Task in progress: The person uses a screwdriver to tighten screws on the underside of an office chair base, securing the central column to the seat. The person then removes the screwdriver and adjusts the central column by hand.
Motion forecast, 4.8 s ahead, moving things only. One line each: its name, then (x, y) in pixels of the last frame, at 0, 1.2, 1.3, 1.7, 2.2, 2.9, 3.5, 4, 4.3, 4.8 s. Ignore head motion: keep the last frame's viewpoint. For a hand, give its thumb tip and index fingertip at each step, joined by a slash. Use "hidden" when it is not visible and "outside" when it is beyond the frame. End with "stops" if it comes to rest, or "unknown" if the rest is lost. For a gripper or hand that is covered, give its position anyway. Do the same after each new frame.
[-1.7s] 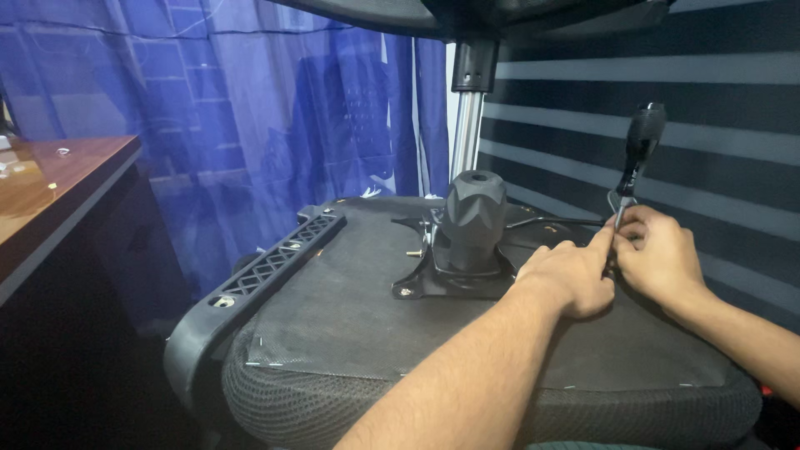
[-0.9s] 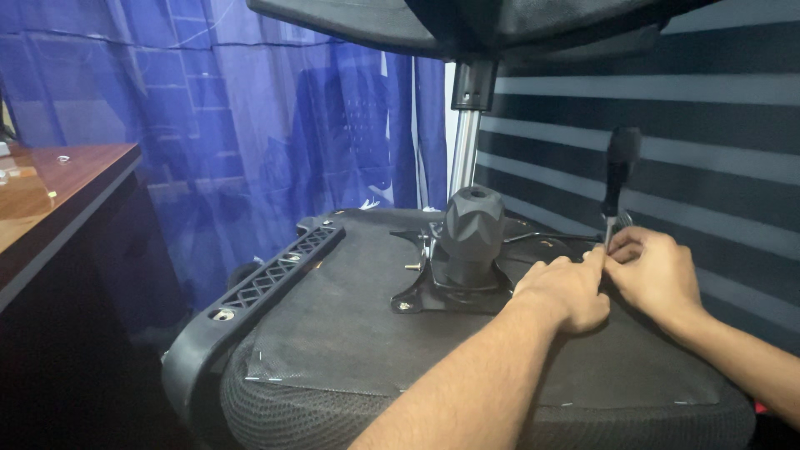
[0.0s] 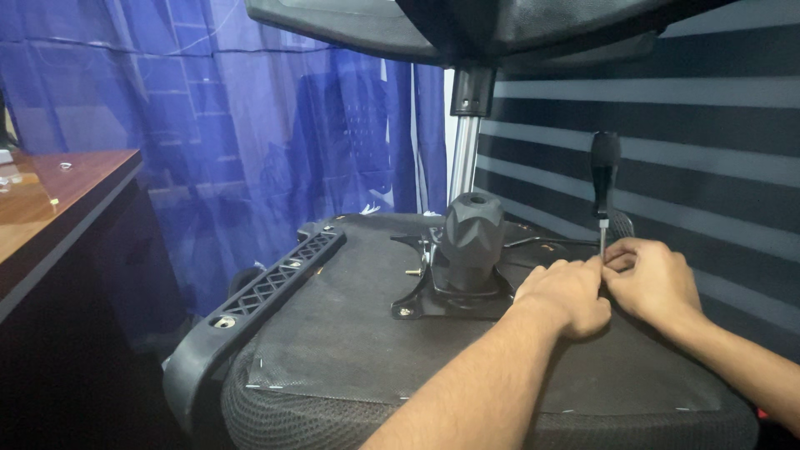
black-handled screwdriver: (602, 198) (626, 201) (627, 201) (632, 207) (631, 205) (627, 210) (651, 215) (641, 206) (641, 204) (654, 197)
left hand: (599, 304)/(593, 267) (616, 252)/(612, 252) (614, 254)/(612, 256) (614, 260)/(610, 255) (607, 269)/(606, 263) (615, 273)/(606, 268) (615, 273)/(610, 269) (617, 273)/(613, 270) (621, 281)/(613, 266) (620, 287)/(604, 278)
right hand: (603, 269)/(608, 262) (605, 270)/(614, 267) (604, 274)/(620, 269) (637, 225)/(661, 190) (610, 228)/(618, 216) (625, 225)/(625, 203) (631, 221)/(646, 211) (656, 165)/(652, 142) (639, 167)/(647, 161) (659, 144)/(648, 160)

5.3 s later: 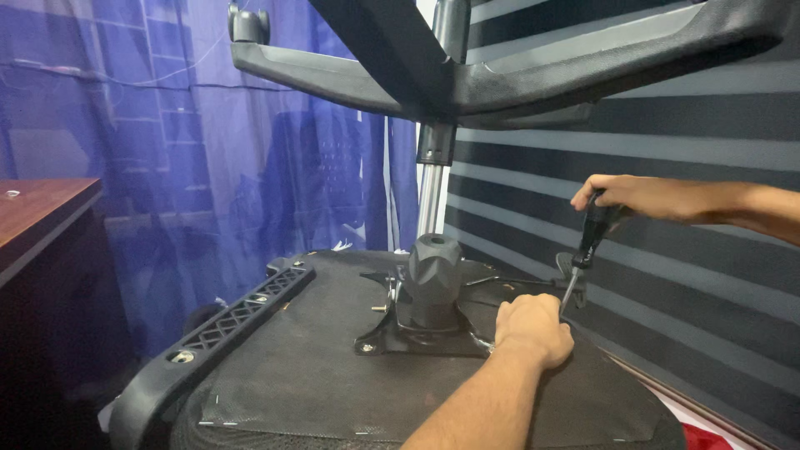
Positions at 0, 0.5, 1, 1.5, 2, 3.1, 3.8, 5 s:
black-handled screwdriver: (588, 245) (588, 245) (597, 251) (608, 258) (610, 263) (592, 256) (609, 264) (586, 246)
right hand: (589, 198)/(574, 209) (579, 201)/(601, 219) (598, 199)/(599, 211) (615, 214)/(634, 228) (631, 217)/(628, 216) (602, 208)/(597, 201) (624, 235)/(625, 240) (583, 212)/(590, 202)

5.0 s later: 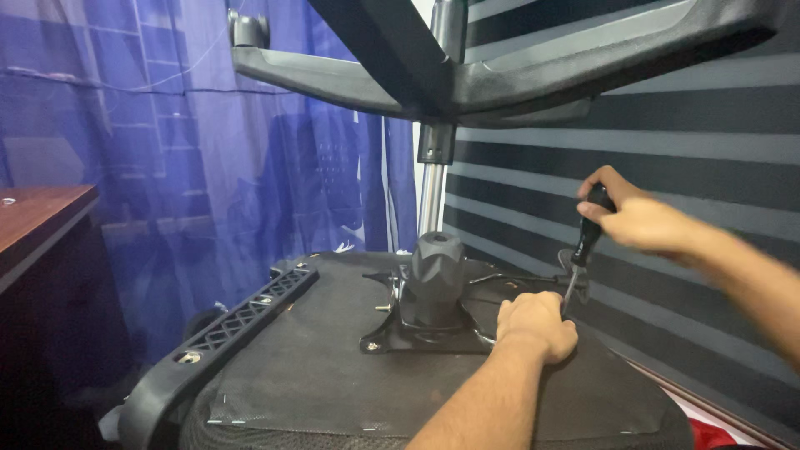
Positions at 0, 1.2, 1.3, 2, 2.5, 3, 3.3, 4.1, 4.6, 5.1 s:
left hand: (571, 326)/(559, 314) (558, 306)/(538, 281) (564, 312)/(536, 283) (594, 250)/(562, 238) (577, 250)/(569, 241) (588, 256)/(575, 252) (587, 258)/(576, 250) (580, 267)/(569, 267) (555, 332)/(547, 325) (551, 335)/(544, 318)
right hand: (581, 210)/(587, 200) (566, 291)/(563, 282) (564, 290)/(559, 287) (567, 309)/(573, 308) (559, 307)/(562, 295) (558, 308)/(567, 300) (559, 313)/(570, 306) (576, 300)/(571, 297) (557, 297)/(560, 294) (554, 296)/(564, 290)

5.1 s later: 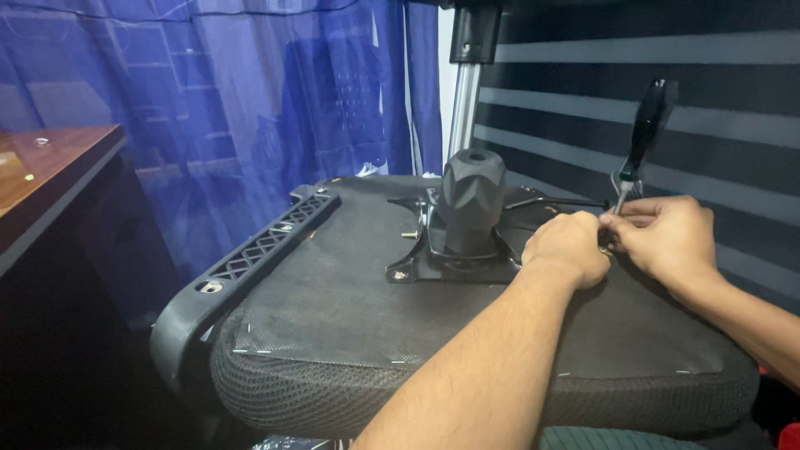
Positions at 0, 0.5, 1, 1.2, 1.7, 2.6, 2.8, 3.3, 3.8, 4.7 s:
black-handled screwdriver: (635, 156) (649, 148) (681, 145) (684, 144) (706, 155) (741, 167) (747, 166) (737, 152) (667, 94) (656, 95)
small brass bolt: (410, 235) (410, 235) (410, 235) (410, 235) (412, 235) (527, 89) hidden hidden hidden hidden
left hand: (599, 259)/(592, 242) (597, 254)/(588, 241) (590, 242)/(592, 230) (583, 224)/(582, 211) (401, 230)/(400, 220) (513, 104)/(523, 80) (573, 168)/(593, 141) (559, 168)/(559, 170) (556, 168)/(556, 161) (551, 180)/(550, 180)
right hand: (605, 218)/(616, 213) (606, 204)/(611, 205) (615, 197)/(612, 207) (617, 195)/(609, 202) (644, 188)/(637, 192) (697, 176)/(687, 183) (695, 171)/(691, 176) (665, 175)/(665, 171) (639, 118)/(621, 137) (619, 121)/(615, 132)

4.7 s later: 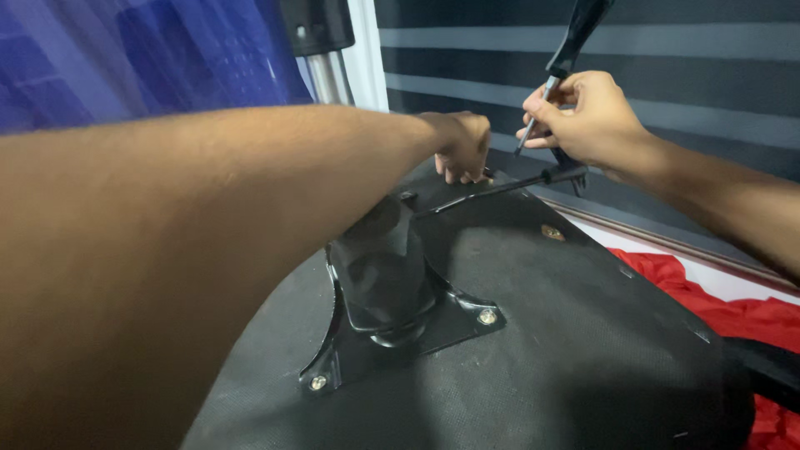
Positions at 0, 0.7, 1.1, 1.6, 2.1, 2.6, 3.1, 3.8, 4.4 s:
black-handled screwdriver: (562, 63) (541, 89) (555, 96) (544, 110) (524, 124) (511, 134) (523, 132) stops
left hand: (471, 178)/(471, 176) (490, 184)/(489, 180) (497, 201)/(496, 198) (490, 214)/(499, 206) (488, 217)/(499, 206) (498, 219)/(494, 214) (523, 229)/(496, 227) (539, 264)/(513, 220) (527, 262)/(505, 230)
right hand: (528, 102)/(527, 113) (519, 130)/(562, 70) (531, 130)/(562, 90) (523, 125)/(557, 92) (513, 143)/(557, 41) (503, 157)/(527, 55) (519, 103)/(535, 61) (522, 81)/(517, 62) (511, 74)/(509, 63)

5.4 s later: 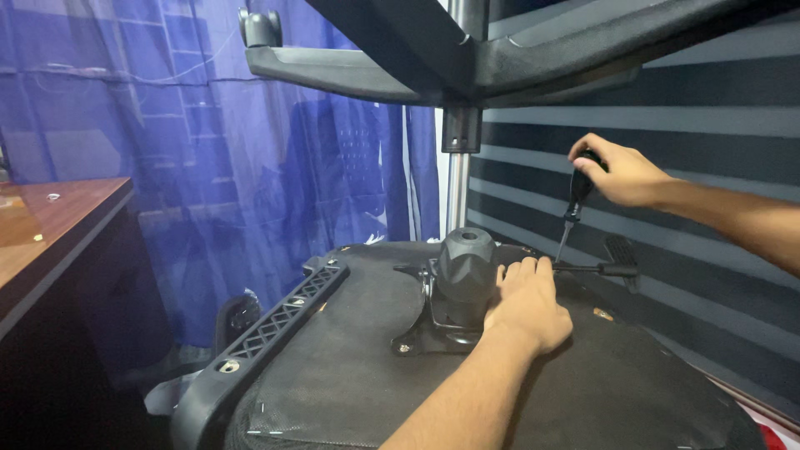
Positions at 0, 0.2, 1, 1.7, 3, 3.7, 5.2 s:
black-handled screwdriver: (575, 204) (573, 208) hidden hidden (533, 252) (535, 256) (542, 257)
left hand: (556, 309)/(541, 267) (554, 313)/(541, 273) (553, 312)/(539, 267) (553, 313)/(538, 271) (547, 254)/(529, 241) (547, 282)/(523, 242) (551, 283)/(529, 243)
right hand: (583, 166)/(580, 163) (579, 154)/(575, 162) (596, 248)/(574, 245) (556, 251)/(558, 250) (576, 231)/(571, 241) (554, 267)/(551, 255) (561, 270)/(563, 265)

